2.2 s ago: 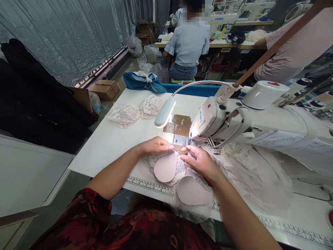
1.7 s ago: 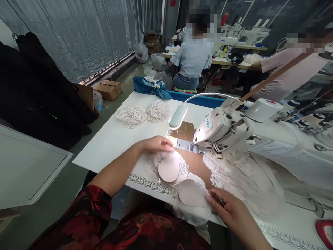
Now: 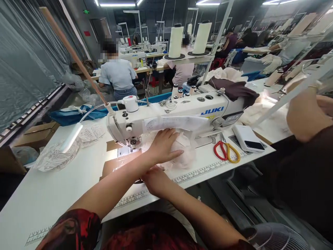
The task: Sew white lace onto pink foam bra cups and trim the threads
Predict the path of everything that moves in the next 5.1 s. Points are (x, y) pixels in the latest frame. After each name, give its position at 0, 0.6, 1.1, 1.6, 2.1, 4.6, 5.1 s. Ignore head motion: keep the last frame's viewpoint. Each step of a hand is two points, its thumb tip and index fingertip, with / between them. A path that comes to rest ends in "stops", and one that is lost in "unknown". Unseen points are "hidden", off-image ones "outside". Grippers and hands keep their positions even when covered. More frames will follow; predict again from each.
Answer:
dark metal thread snips: hidden hidden (139, 171) (104, 185) stops
pink cup with white lace overlay: hidden (178, 142) (116, 197) (106, 200) (107, 195) (63, 199) (63, 199)
pink cup with white lace overlay: hidden hidden hidden hidden hidden (125, 182) (118, 198)
left hand: (181, 153)/(180, 136) (173, 143)/(178, 138) (102, 173)/(108, 179) (88, 186)/(97, 194) (95, 195)/(95, 185) (106, 225)/(112, 182) (107, 194)/(111, 196)
right hand: (147, 179)/(138, 179) (145, 176)/(138, 173) (148, 172)/(146, 165) (101, 197)/(99, 191) (98, 185)/(100, 180) (124, 201)/(122, 204) (127, 190)/(120, 192)

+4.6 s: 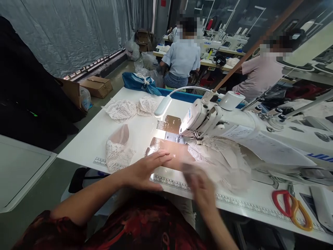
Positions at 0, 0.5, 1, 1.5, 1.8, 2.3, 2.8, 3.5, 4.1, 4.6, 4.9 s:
pink cup with white lace overlay: (195, 172) (175, 178) (168, 190) (170, 174) (170, 170) (172, 166) (162, 176) (161, 182) (161, 182) (162, 181) (165, 182)
left hand: (161, 193)/(173, 162) (159, 167)/(159, 170) (167, 189)/(173, 158) (162, 168)/(164, 170) (152, 152)/(164, 156) (158, 185)/(153, 189) (163, 179)/(167, 172) (164, 174)/(163, 177) (166, 171)/(164, 174) (169, 173)/(165, 175) (173, 176)/(167, 176)
right hand: (193, 189)/(186, 188) (192, 180)/(190, 178) (166, 186)/(165, 183) (185, 165)/(176, 169) (181, 167)/(178, 173) (185, 163)/(187, 167) (169, 171)/(168, 175) (167, 173)/(169, 178) (167, 171)/(167, 174) (174, 169)/(171, 167) (172, 170)/(174, 175)

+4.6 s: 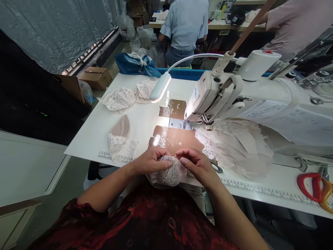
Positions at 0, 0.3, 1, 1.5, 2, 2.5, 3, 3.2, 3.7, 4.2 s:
pink cup with white lace overlay: (166, 172) (169, 172) (162, 123) (172, 131) (172, 127) (172, 128) (173, 123) (172, 125) (173, 126) (172, 122)
left hand: (173, 163)/(170, 165) (178, 167)/(172, 166) (165, 125)/(161, 131) (185, 141)/(180, 146) (183, 130)/(185, 128) (169, 160)/(172, 160) (179, 144)/(181, 141) (180, 154)/(180, 157) (181, 131)/(184, 129) (180, 127)/(183, 124)
right hand: (178, 159)/(176, 157) (177, 160)/(180, 165) (200, 144)/(196, 143) (188, 141)/(182, 142) (190, 138)/(182, 131) (192, 135)/(183, 132) (193, 134)/(184, 129) (191, 137)/(183, 132) (192, 140)/(181, 136) (191, 138)/(182, 132)

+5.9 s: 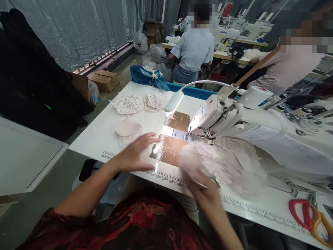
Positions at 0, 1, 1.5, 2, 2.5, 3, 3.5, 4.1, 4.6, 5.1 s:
pink cup with white lace overlay: hidden (173, 174) (172, 170) (174, 182) (169, 181) (172, 182) (165, 148) (176, 139) (175, 138) (175, 135)
left hand: (153, 165)/(157, 143) (162, 163)/(163, 166) (163, 159)/(168, 156) (158, 169)/(164, 154) (172, 174)/(171, 174) (175, 171)/(175, 173) (162, 134)/(157, 139) (190, 154)/(183, 156) (187, 143)/(188, 142) (185, 141)/(188, 138)

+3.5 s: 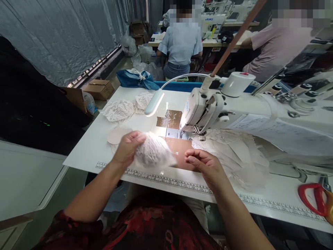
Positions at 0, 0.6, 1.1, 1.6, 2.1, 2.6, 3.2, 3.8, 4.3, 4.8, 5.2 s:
pink cup with white lace overlay: (153, 151) (169, 139) (168, 137) (168, 134) (168, 135) (164, 161) (170, 161) (171, 156) (168, 154) (167, 146) (167, 147)
left hand: (148, 137)/(146, 143) (184, 152)/(178, 155) (180, 142)/(182, 140) (178, 139)/(182, 136) (173, 143)/(179, 140) (172, 148)/(172, 145) (171, 149)/(178, 137) (176, 149)/(178, 147) (174, 146)/(180, 139) (172, 145)/(178, 142) (174, 146)/(172, 149)
right hand: (188, 157)/(185, 154) (189, 151)/(181, 152) (188, 148)/(180, 141) (189, 150)/(179, 141) (191, 148)/(180, 143) (184, 152)/(177, 152) (185, 154)/(178, 153) (191, 152)/(182, 149) (189, 151)/(180, 146) (192, 150)/(183, 145) (192, 151)/(183, 148)

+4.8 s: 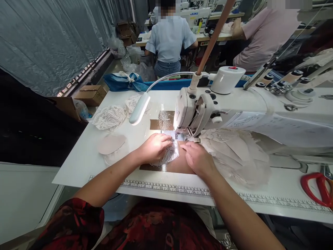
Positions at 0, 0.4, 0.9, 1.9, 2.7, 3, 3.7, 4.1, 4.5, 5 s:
pink cup with white lace overlay: (163, 151) (163, 151) (162, 152) (160, 150) (159, 151) (160, 146) (160, 136) (160, 133) (162, 140) (163, 155)
left hand: (167, 149)/(174, 145) (170, 150)/(167, 153) (169, 155)/(175, 156) (171, 157)/(177, 155) (169, 154)/(176, 149) (169, 148)/(176, 144) (168, 143)/(176, 142) (168, 139)/(176, 136) (168, 139)/(170, 136) (173, 146)/(175, 142)
right hand: (189, 152)/(179, 148) (189, 153)/(179, 151) (186, 159)/(179, 159) (186, 158)/(178, 158) (184, 156)/(179, 158) (185, 154)/(177, 153) (184, 150)/(176, 145) (186, 150)/(176, 144) (186, 151)/(176, 143) (182, 153)/(175, 151)

